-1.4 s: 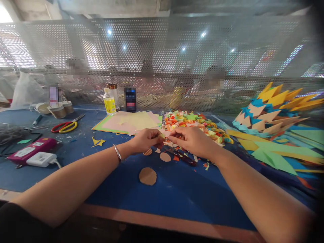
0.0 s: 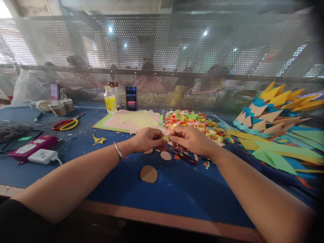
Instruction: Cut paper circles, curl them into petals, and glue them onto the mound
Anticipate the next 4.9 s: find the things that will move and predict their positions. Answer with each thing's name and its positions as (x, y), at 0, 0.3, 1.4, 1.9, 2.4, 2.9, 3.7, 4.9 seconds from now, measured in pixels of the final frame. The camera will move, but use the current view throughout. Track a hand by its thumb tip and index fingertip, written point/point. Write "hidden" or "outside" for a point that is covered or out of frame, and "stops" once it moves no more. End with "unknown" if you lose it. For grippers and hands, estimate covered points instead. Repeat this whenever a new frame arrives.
pale yellow paper circle petal: (166, 138) (168, 139) (158, 136) hidden hidden hidden hidden hidden
pink paper circle: (166, 155) (166, 155) (165, 155) (167, 153) (165, 146) (164, 139) (164, 134) (163, 133)
left hand: (172, 145)/(165, 146) (171, 139)/(165, 144) (157, 137)/(158, 135) (166, 139)/(163, 140) (162, 140)/(162, 139) (164, 139)/(164, 135) (167, 141)/(166, 132) (167, 138)/(163, 131)
right hand: (169, 139)/(172, 143) (169, 137)/(173, 143) (165, 156)/(168, 155) (166, 144)/(168, 147) (169, 154)/(168, 155) (166, 144)/(166, 146) (167, 138)/(170, 139) (164, 137)/(169, 140)

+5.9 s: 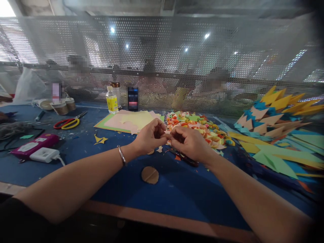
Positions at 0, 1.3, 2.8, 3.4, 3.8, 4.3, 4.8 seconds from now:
left hand: (171, 139)/(164, 132) (166, 141)/(166, 140) (168, 131)/(170, 128) (172, 136)/(171, 126) (168, 137)/(170, 125) (171, 139)/(171, 133) (175, 138)/(171, 143)
right hand: (171, 141)/(175, 143) (174, 143)/(176, 144) (170, 135)/(171, 135) (170, 135)/(171, 133) (169, 135)/(170, 134) (169, 134)/(169, 133) (169, 135)/(172, 136)

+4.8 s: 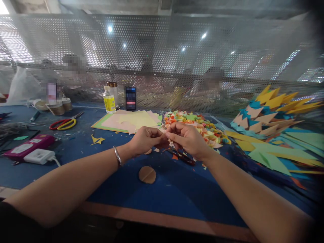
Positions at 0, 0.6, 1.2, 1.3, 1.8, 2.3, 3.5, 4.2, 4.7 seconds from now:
left hand: (171, 138)/(168, 143) (153, 140)/(158, 137) (157, 140)/(159, 138) (159, 139)/(160, 138) (165, 134)/(161, 131) (165, 134)/(159, 129) (165, 136)/(158, 128) (164, 133)/(157, 129) (163, 131)/(157, 128)
right hand: (166, 134)/(168, 135) (170, 129)/(173, 132) (167, 132)/(170, 135) (166, 133)/(170, 135) (167, 134)/(169, 134) (167, 132)/(168, 134) stops

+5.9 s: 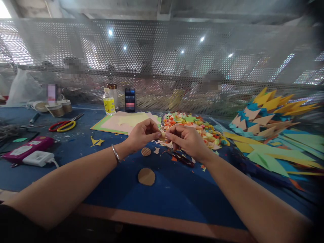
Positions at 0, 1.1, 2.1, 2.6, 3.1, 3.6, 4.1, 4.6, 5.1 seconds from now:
left hand: (163, 135)/(157, 131) (163, 136)/(156, 132) (165, 135)/(158, 130) (165, 137)/(158, 131) (166, 138)/(159, 134) (166, 140)/(166, 137) (166, 140)/(167, 136) (168, 139)/(168, 136) (170, 141)/(167, 136)
right hand: (166, 135)/(168, 139) (165, 134)/(167, 138) (165, 136)/(169, 140) (166, 136)/(168, 140) (165, 136)/(168, 140) (167, 136)/(171, 140) (170, 135)/(171, 138) (188, 142)/(189, 145) (233, 160)/(234, 159)

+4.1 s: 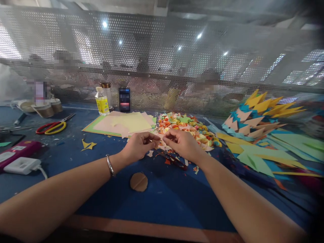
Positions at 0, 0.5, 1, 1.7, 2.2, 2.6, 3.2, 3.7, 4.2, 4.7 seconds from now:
dark blue glue gun: (246, 171) (246, 171) (246, 172) (245, 173) (243, 170) (247, 182) (202, 178) (198, 178) (198, 179) (200, 180)
pale yellow paper circle petal: (159, 139) (158, 142) (158, 142) (157, 142) (158, 146) (162, 152) (165, 157) (167, 161) stops
left hand: (159, 145)/(160, 141) (161, 144)/(161, 140) (163, 147)/(160, 141) (160, 147)/(156, 144) (162, 151)/(159, 148) (163, 154)/(161, 151) (164, 159)/(162, 156) (166, 163)/(165, 160) stops
right hand: (163, 139)/(164, 142) (181, 147)/(182, 149) (224, 164)/(225, 163) (249, 178)/(243, 166) (247, 176)/(245, 167) (235, 194)/(229, 192) (203, 188)/(199, 181) (203, 189)/(198, 184) (202, 190)/(196, 179) (202, 193)/(196, 181)

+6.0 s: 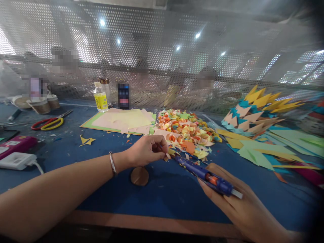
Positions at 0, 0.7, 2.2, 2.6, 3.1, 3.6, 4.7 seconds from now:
dark blue glue gun: (204, 174) (205, 175) hidden (237, 163) (243, 170) stops
pale yellow paper circle petal: (168, 155) (168, 155) (162, 144) (161, 143) (154, 135) (144, 145) (149, 143)
left hand: (166, 157)/(167, 154) (167, 156)/(166, 152) (166, 146)/(161, 137) (167, 147)/(161, 138) (157, 138)/(153, 130) (143, 148)/(149, 139) (149, 141)/(152, 130)

